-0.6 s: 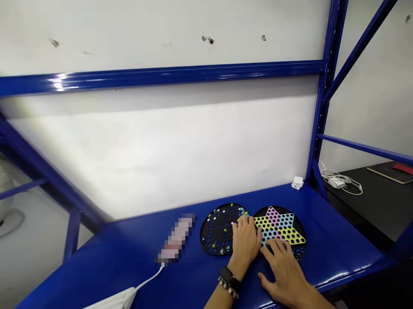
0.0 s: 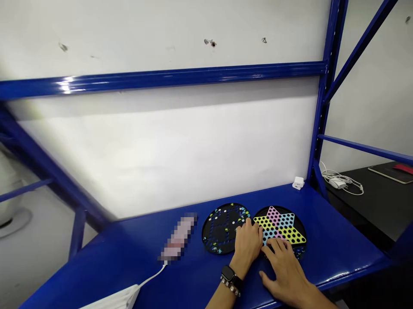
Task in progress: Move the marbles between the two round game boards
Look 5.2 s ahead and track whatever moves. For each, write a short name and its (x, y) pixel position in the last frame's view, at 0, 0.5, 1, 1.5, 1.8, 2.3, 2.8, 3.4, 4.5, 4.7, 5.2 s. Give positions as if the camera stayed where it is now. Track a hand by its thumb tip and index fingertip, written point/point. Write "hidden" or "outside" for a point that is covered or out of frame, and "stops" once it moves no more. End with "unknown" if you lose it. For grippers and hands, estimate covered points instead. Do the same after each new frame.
left hand: (259, 228)/(259, 234) (258, 225)/(257, 237) (258, 225)/(257, 236) (251, 220)/(253, 232) (235, 214)/(234, 223) (243, 248)/(241, 250) (242, 231)/(244, 231) (255, 233)/(255, 236) (260, 232)/(257, 238) (258, 230)/(255, 239) (243, 218)/(243, 232)

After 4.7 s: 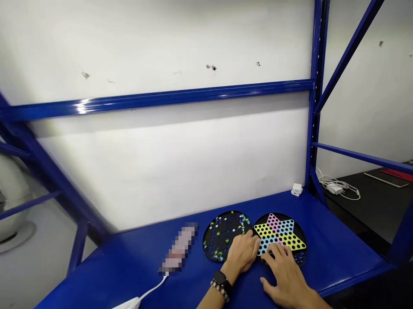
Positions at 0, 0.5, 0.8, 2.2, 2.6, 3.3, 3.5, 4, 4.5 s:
left hand: (259, 238)/(256, 247) (244, 226)/(244, 240) (240, 230)/(238, 238) (254, 229)/(254, 233) (261, 234)/(258, 232) (263, 232)/(260, 234) (262, 234)/(261, 238) (261, 234)/(261, 240) (257, 224)/(257, 238)
right hand: (262, 278)/(261, 262) (261, 280)/(260, 262) (262, 278)/(261, 262) (264, 279)/(261, 269) (261, 301)/(258, 282) (262, 292)/(260, 282) (262, 291)/(260, 281) stops

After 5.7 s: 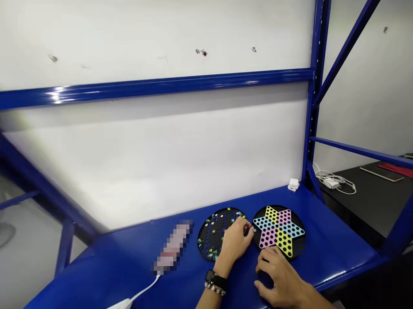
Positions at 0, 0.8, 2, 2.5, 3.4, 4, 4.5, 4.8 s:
left hand: (250, 227)/(250, 229) (251, 236)/(256, 234) (254, 232)/(256, 227) (257, 230)/(254, 228) (259, 234)/(260, 239) (257, 230)/(256, 238) (257, 233)/(257, 237) (245, 223)/(244, 228)
right hand: (258, 282)/(259, 276) (261, 278)/(260, 275) (259, 275)/(256, 266) (262, 270)/(257, 244) (261, 269)/(260, 240) (261, 269)/(259, 242) stops

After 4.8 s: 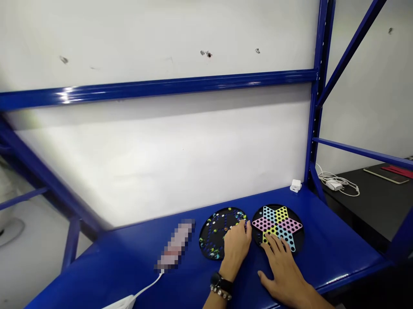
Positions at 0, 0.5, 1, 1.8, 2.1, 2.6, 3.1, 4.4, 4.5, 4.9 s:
left hand: (247, 224)/(245, 229) (251, 231)/(251, 229) (261, 237)/(262, 241) (259, 240)/(262, 243) (253, 230)/(255, 236) (246, 235)/(246, 230) (228, 234)/(233, 225) (246, 227)/(249, 227) (246, 228)/(249, 228) (251, 216)/(254, 216)
right hand: (262, 271)/(259, 245) (262, 271)/(259, 245) (263, 271)/(260, 242) (263, 271)/(260, 242) (262, 272)/(258, 244) (261, 273)/(258, 247) (260, 274)/(257, 248) (257, 209)/(261, 212) stops

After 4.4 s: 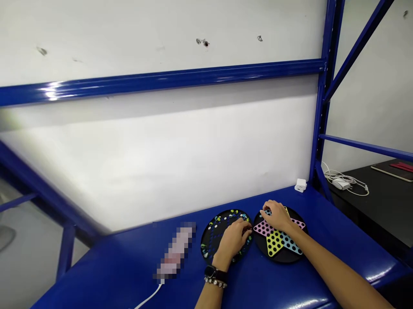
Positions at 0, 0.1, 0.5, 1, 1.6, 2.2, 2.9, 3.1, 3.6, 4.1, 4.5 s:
left hand: (250, 230)/(253, 230) (251, 231)/(254, 231) (256, 218)/(259, 218) (237, 213)/(241, 211) (227, 255)/(228, 247) (233, 240)/(235, 238) (241, 211)/(242, 209) (236, 219)/(237, 218) (245, 224)/(247, 222) (254, 219)/(259, 217) (236, 216)/(240, 211)

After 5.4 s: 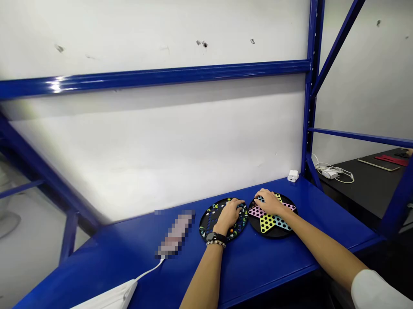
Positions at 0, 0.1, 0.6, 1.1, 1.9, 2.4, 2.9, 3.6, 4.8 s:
left hand: (240, 207)/(246, 202) (240, 207)/(245, 204) (242, 207)/(244, 206) (250, 203)/(255, 199) (216, 205)/(219, 200) (219, 207)/(222, 205) (236, 202)/(236, 199) (247, 221)/(246, 219) (248, 205)/(246, 203)
right hand: (255, 199)/(255, 200) (256, 199)/(255, 201) (255, 200)/(254, 202) (251, 201)/(251, 207) (267, 194)/(267, 194) (263, 193)/(263, 192) (257, 195)/(257, 193) (266, 193)/(266, 195) (255, 195)/(256, 198)

